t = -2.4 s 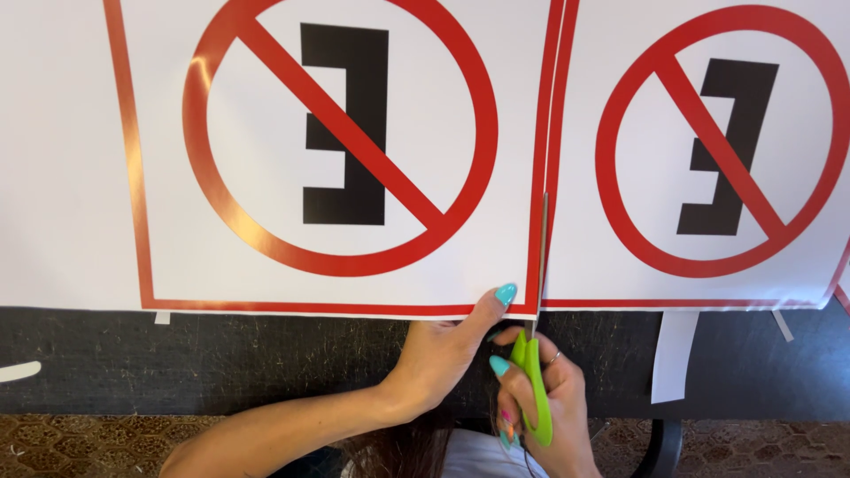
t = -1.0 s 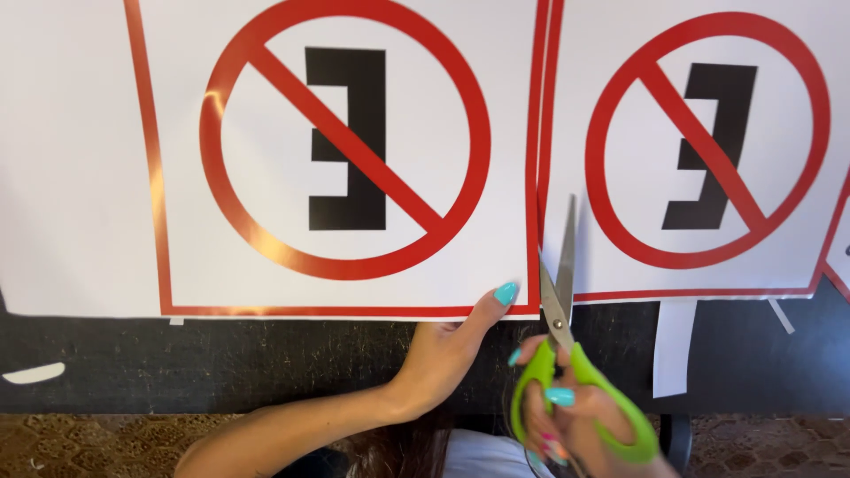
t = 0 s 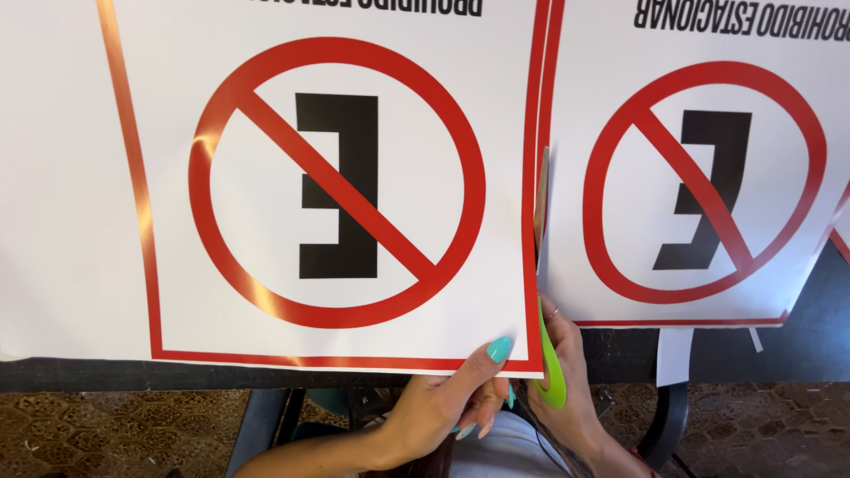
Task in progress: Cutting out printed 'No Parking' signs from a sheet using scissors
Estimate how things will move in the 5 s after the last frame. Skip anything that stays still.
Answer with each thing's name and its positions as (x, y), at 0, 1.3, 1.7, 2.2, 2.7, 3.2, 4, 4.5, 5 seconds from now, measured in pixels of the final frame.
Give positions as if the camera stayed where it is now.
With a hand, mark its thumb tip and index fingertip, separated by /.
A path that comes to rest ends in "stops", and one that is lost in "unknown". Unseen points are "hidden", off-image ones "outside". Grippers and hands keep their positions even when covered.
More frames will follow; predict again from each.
green-handled scissors: (539, 272) (512, 254) (513, 252) (512, 253) (515, 248) (518, 257) (520, 249) (524, 246) (525, 235)
No Parking sign with wide blank margin: (335, 100) (305, 106) (305, 104) (306, 104) (314, 115) (338, 108) stops
red-bordered No Parking sign: (713, 117) (662, 109) (662, 109) (662, 109) (669, 124) (690, 171) stops
left hand: (503, 347)/(503, 400) (467, 342)/(473, 393) (466, 341)/(472, 392) (466, 341)/(469, 392) (466, 352)/(466, 408) (459, 375)/(444, 438) stops
right hand: (504, 335)/(501, 296) (462, 330)/(472, 297) (462, 330)/(472, 297) (464, 330)/(473, 300) (462, 321)/(474, 290) (463, 326)/(475, 291) (468, 316)/(477, 283) (471, 313)/(481, 278) (482, 300)/(483, 269)

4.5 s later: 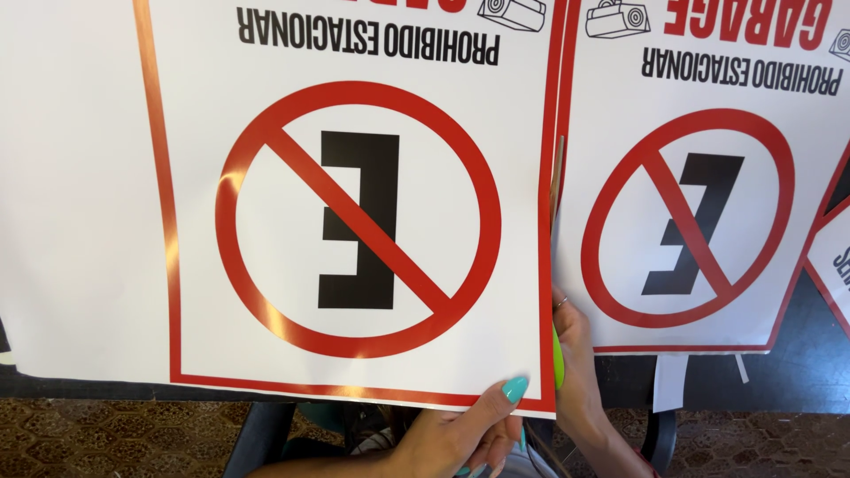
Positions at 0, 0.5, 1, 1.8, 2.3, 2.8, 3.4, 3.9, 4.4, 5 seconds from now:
green-handled scissors: (555, 247) (558, 238) (558, 238) (562, 242) (561, 235) (559, 235) (557, 233) (558, 231) (558, 232) (564, 207)
right hand: (517, 320)/(515, 280) (528, 308)/(517, 273) (526, 307)/(517, 268) (546, 312)/(526, 265) (536, 300)/(525, 263) (530, 303)/(523, 266) (527, 297)/(523, 265) (527, 293)/(525, 265) (523, 297)/(529, 267) (530, 273)/(524, 235)

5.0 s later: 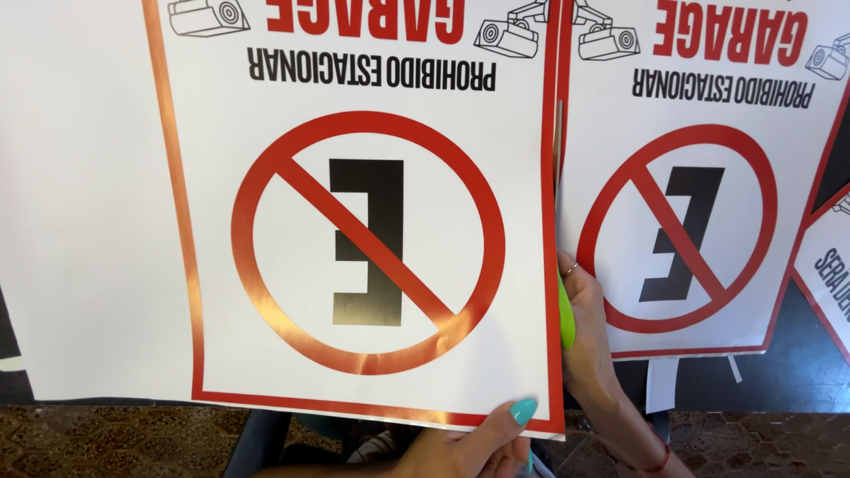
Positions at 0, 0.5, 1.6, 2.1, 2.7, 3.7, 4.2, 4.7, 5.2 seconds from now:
green-handled scissors: (558, 219) (557, 219) (558, 220) (579, 228) (607, 269) (539, 152) stops
No Parking sign with wide blank margin: (367, 166) (364, 165) (364, 167) (374, 164) (387, 163) (360, 151) stops
left hand: (531, 400)/(521, 457) (532, 402)/(521, 454) (530, 404)/(518, 466) outside outside/(560, 384) (419, 336)/(459, 320) (416, 343)/(458, 323) (415, 344)/(457, 324) (414, 352)/(457, 329)
right hand: (528, 283)/(521, 247) (524, 277)/(524, 245) (522, 278)/(523, 253) (563, 284)/(537, 258) (597, 322)/(593, 327) (502, 207)/(501, 174) stops

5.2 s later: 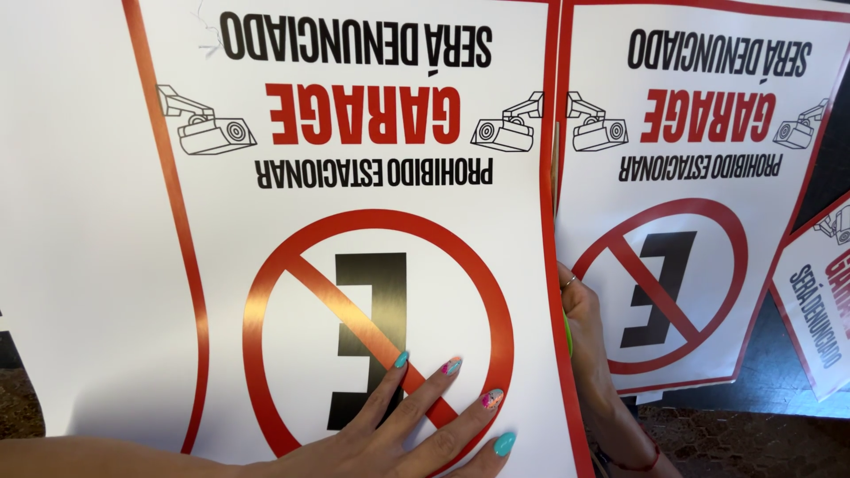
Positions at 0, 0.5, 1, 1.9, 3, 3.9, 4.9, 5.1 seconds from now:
green-handled scissors: (556, 234) (557, 232) (559, 233) (564, 205) (563, 189) (564, 187) (569, 161) (562, 155)
No Parking sign with wide blank margin: (372, 252) (372, 256) (371, 257) (368, 257) (365, 251) (363, 253) (365, 268) (361, 268)
left hand: outside/(507, 450) outside/(510, 456) (449, 477)/(506, 461) (438, 462)/(499, 462) outside/(492, 459) (428, 476)/(488, 455) outside/(502, 471) outside/(494, 474)
right hand: (527, 291)/(521, 259) (522, 286)/(518, 257) (519, 286)/(514, 263) (534, 262)/(527, 237) (530, 244)/(528, 217) (524, 239)/(525, 215) (539, 225)/(525, 195) (530, 214)/(522, 187)

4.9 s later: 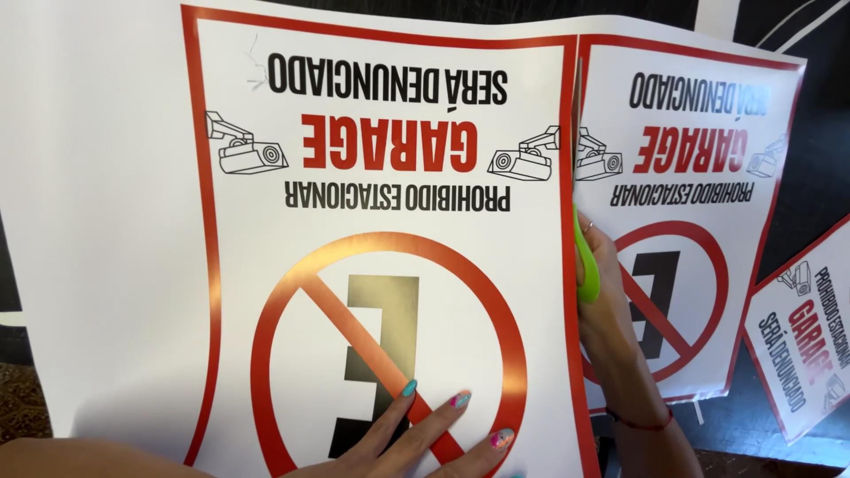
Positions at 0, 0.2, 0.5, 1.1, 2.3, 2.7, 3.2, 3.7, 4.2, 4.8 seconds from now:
green-handled scissors: (575, 179) (568, 174) (569, 174) (567, 177) (632, 186) (633, 188) (638, 184) (634, 173) (635, 167) (641, 133)
No Parking sign with wide blank margin: (385, 274) (381, 274) (380, 274) (385, 273) (377, 300) (378, 297) (383, 294) (382, 289) (386, 280) (389, 267)
red-bordered No Parking sign: (661, 251) (661, 251) (661, 251) (661, 251) outside outside outside outside outside outside
left hand: outside/(518, 471) outside/(510, 476) outside/(510, 477) (433, 451)/(468, 439) (602, 44)/(568, 74) (602, 33)/(574, 63) (621, 25)/(594, 49) (612, 22)/(587, 55) (618, 20)/(587, 58) (620, 32)/(584, 63)
right hand: (549, 236)/(534, 211) (539, 226)/(531, 204) (531, 230)/(532, 197) (522, 236)/(530, 199) (571, 256)/(577, 205) (579, 262)/(577, 213) (571, 245)/(580, 216) (558, 229)/(573, 191) (555, 217)/(573, 177) (557, 201)/(573, 162)

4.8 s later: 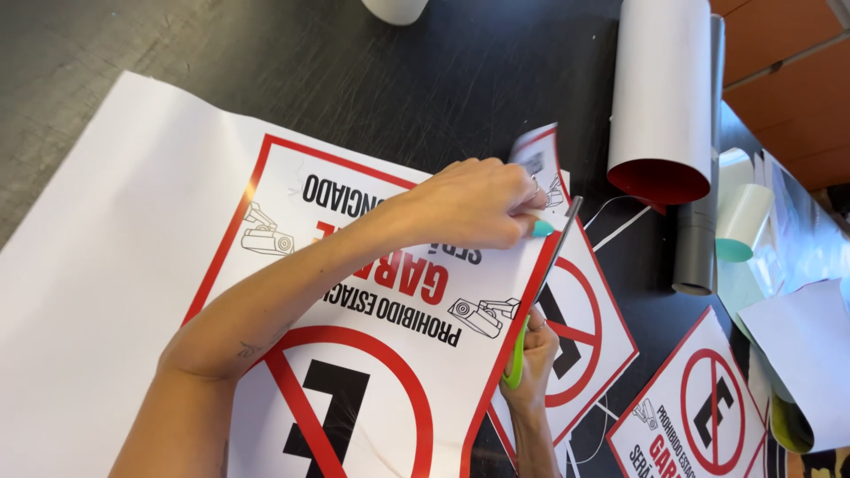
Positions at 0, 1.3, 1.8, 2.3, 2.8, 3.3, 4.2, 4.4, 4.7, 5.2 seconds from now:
green-handled scissors: (539, 289) hidden outside outside outside outside outside outside outside outside
No Parking sign with wide blank margin: (345, 358) (733, 319) outside (543, 429) (520, 439) (548, 458) (539, 469) (536, 466) (530, 466) (497, 477)
left hand: (521, 219)/(504, 231) outside/(719, 458) outside/(756, 456) outside outside outside outside outside outside outside

